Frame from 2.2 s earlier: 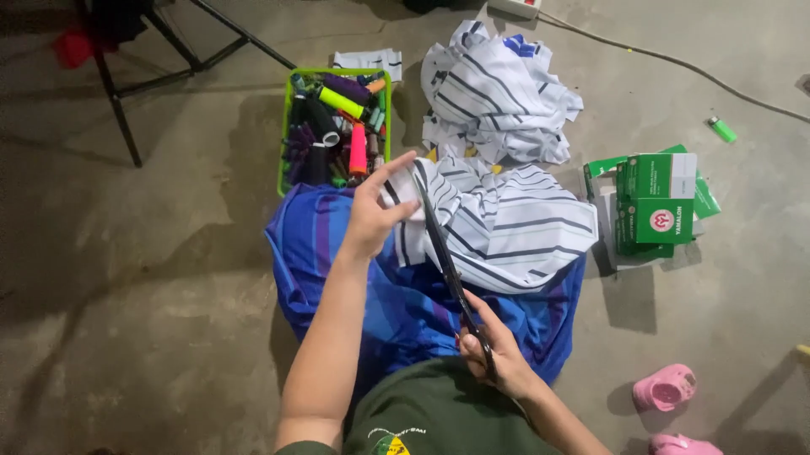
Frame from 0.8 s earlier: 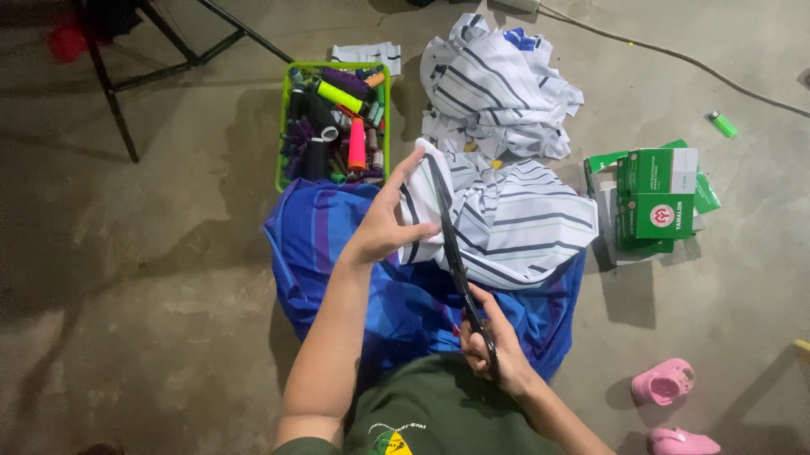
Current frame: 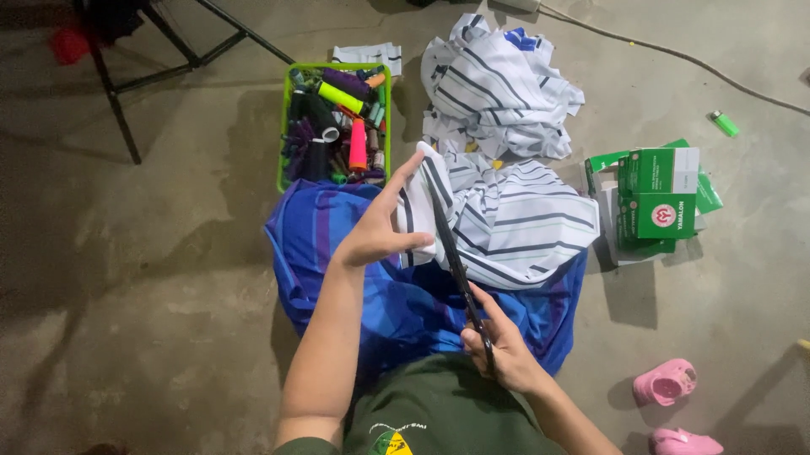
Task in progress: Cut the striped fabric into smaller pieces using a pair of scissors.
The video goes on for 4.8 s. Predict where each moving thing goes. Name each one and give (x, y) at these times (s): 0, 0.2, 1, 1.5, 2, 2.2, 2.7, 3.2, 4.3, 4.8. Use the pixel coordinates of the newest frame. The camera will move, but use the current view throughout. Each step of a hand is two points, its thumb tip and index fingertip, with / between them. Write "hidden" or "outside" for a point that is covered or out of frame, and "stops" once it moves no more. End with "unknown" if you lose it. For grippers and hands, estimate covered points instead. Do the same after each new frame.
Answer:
left hand: (435, 235)/(423, 153) (432, 229)/(422, 156) (442, 228)/(423, 148) (442, 231)/(422, 150) (417, 180)/(424, 155) (418, 192)/(417, 159) (427, 207)/(420, 163) (436, 223)/(425, 157) (414, 183)/(421, 163) (425, 207)/(417, 152)

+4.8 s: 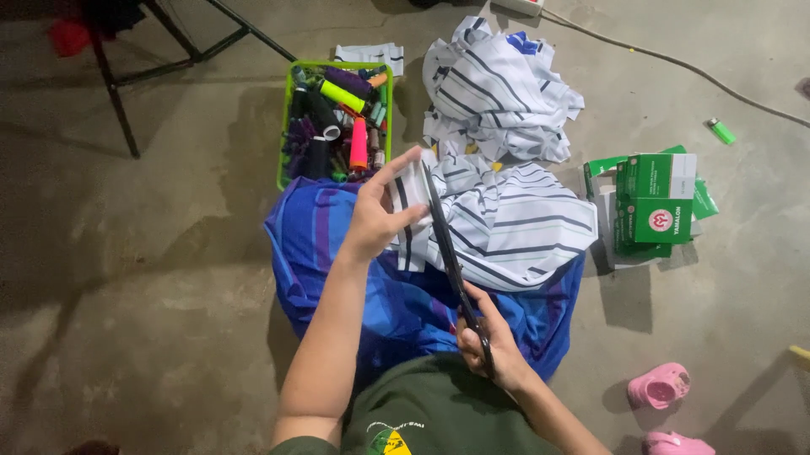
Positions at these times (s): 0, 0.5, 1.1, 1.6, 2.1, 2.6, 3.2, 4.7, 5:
left hand: (427, 207)/(420, 152) (429, 211)/(417, 149) (430, 211)/(418, 151) (424, 199)/(416, 154) (421, 191)/(420, 181) (419, 196)/(431, 193) (425, 201)/(434, 196) (476, 266)/(481, 223) (465, 318)/(499, 246)
right hand: (464, 334)/(457, 281) (461, 329)/(455, 281) (453, 328)/(455, 279) (456, 331)/(454, 281) (463, 329)/(456, 279) (463, 322)/(455, 272) (458, 316)/(456, 274) (453, 289)/(449, 286) (428, 289)/(429, 284)

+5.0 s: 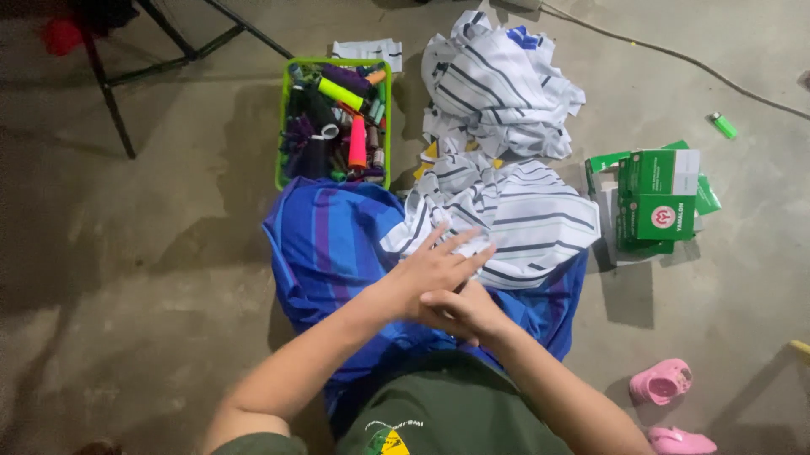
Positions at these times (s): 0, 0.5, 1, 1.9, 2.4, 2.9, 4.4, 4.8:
small white striped fabric piece: (466, 246) (433, 286) (440, 283) (458, 262) (436, 258) (435, 249) (439, 288) (445, 284)
left hand: (465, 321)/(499, 249) (423, 315)/(433, 270) (482, 336)/(476, 340) (482, 271)/(450, 289) (434, 225)/(427, 250) (426, 211)/(421, 229) (432, 275)/(425, 300) (458, 248)/(436, 275)
right hand: (428, 291)/(429, 286) (426, 310)/(445, 326) (455, 287)/(460, 264) (428, 335)/(440, 301) (441, 320)/(436, 302) (416, 296)/(419, 278) (421, 326)/(425, 309) (460, 378)/(432, 303)

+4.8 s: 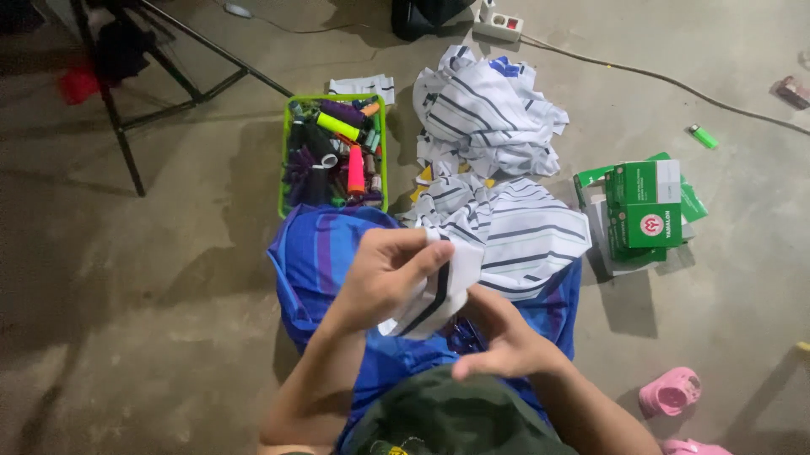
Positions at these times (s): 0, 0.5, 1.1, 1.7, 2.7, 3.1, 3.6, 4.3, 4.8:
small white striped fabric piece: (439, 287) (425, 314) (444, 260) (463, 272) (462, 264) (471, 250) (486, 210) (453, 278) (449, 297)
left hand: (449, 252)/(430, 280) (414, 268)/(408, 251) (456, 313)/(454, 293) (476, 329)/(464, 319) (455, 256)/(449, 269) (451, 231)/(452, 233) (455, 282)/(463, 234) (455, 270)/(441, 247) (462, 316)/(456, 313)
right hand: (458, 374)/(429, 307) (438, 323)/(430, 322) (438, 251)/(429, 241) (458, 244)/(462, 253) (469, 282)/(485, 243) (473, 263)/(468, 261) (506, 213)/(489, 189) (457, 277)/(452, 275) (451, 279)/(443, 285)

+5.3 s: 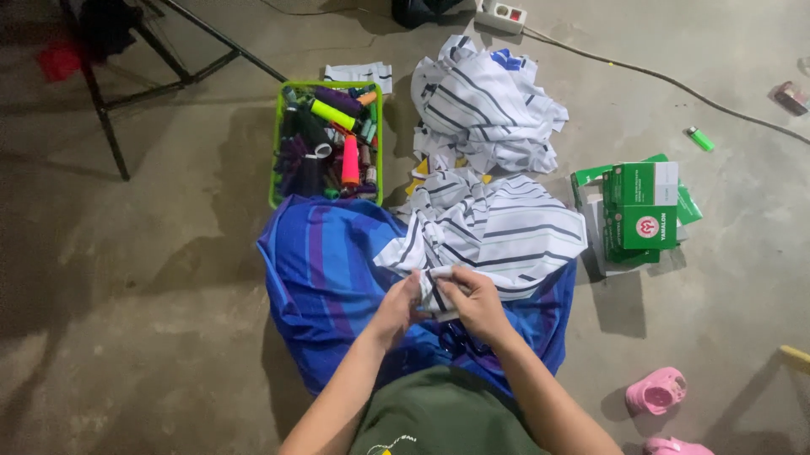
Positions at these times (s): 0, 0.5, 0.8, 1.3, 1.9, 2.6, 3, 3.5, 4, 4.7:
small white striped fabric piece: (437, 291) (435, 289) (435, 299) (444, 279) (426, 251) (421, 213) (416, 200) (388, 24) (387, 76) (387, 76)
left hand: (419, 270)/(440, 276) (432, 301)/(433, 283) (426, 298)/(444, 298) (417, 278)/(421, 258) (437, 293)/(435, 228) (402, 214)/(383, 176) (378, 178)/(383, 177) (389, 192)/(395, 189) (390, 194)/(400, 192) (395, 202)/(403, 200)
right hand: (438, 283)/(434, 280) (441, 283)/(454, 270) (430, 294)/(425, 276) (447, 282)/(448, 275) (397, 270)/(414, 279) (414, 195)/(413, 200) (407, 180)/(409, 184) (373, 2)/(408, 12) (413, 208)/(418, 196) (434, 295)/(433, 285)

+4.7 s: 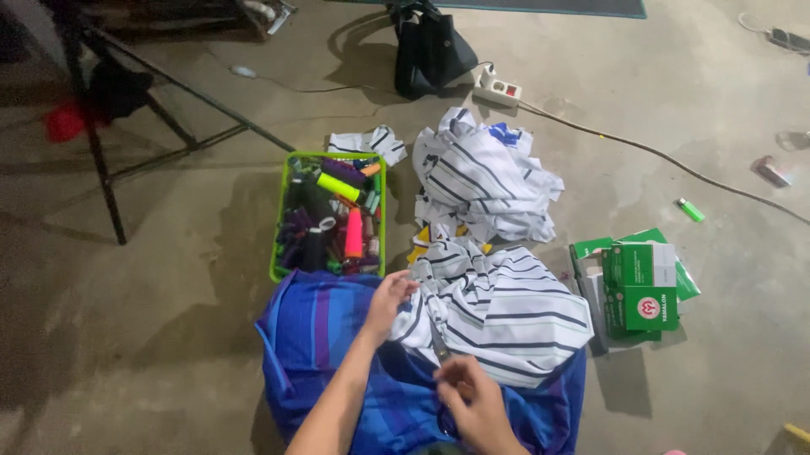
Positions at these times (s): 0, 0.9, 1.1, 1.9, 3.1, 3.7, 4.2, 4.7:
large black scissors: (444, 356) (444, 356) (444, 356) (458, 363) (487, 337) (494, 325) (480, 328) (469, 329)
large white striped fabric: (499, 313) (499, 313) (499, 313) (506, 311) (509, 311) (516, 313) stops
left hand: (403, 279)/(410, 274) (458, 416)/(486, 399) (453, 443)/(486, 407) (418, 307)/(421, 329) (428, 325)/(427, 314) (464, 362)/(464, 342) (494, 394)/(474, 341) (488, 389)/(461, 327)
right hand: (442, 385)/(442, 375) (415, 438)/(418, 397) (411, 440)/(421, 397) (448, 412)/(463, 368) (472, 399)/(472, 363) (474, 359)/(477, 349) (455, 386)/(463, 354) (457, 388)/(462, 353)

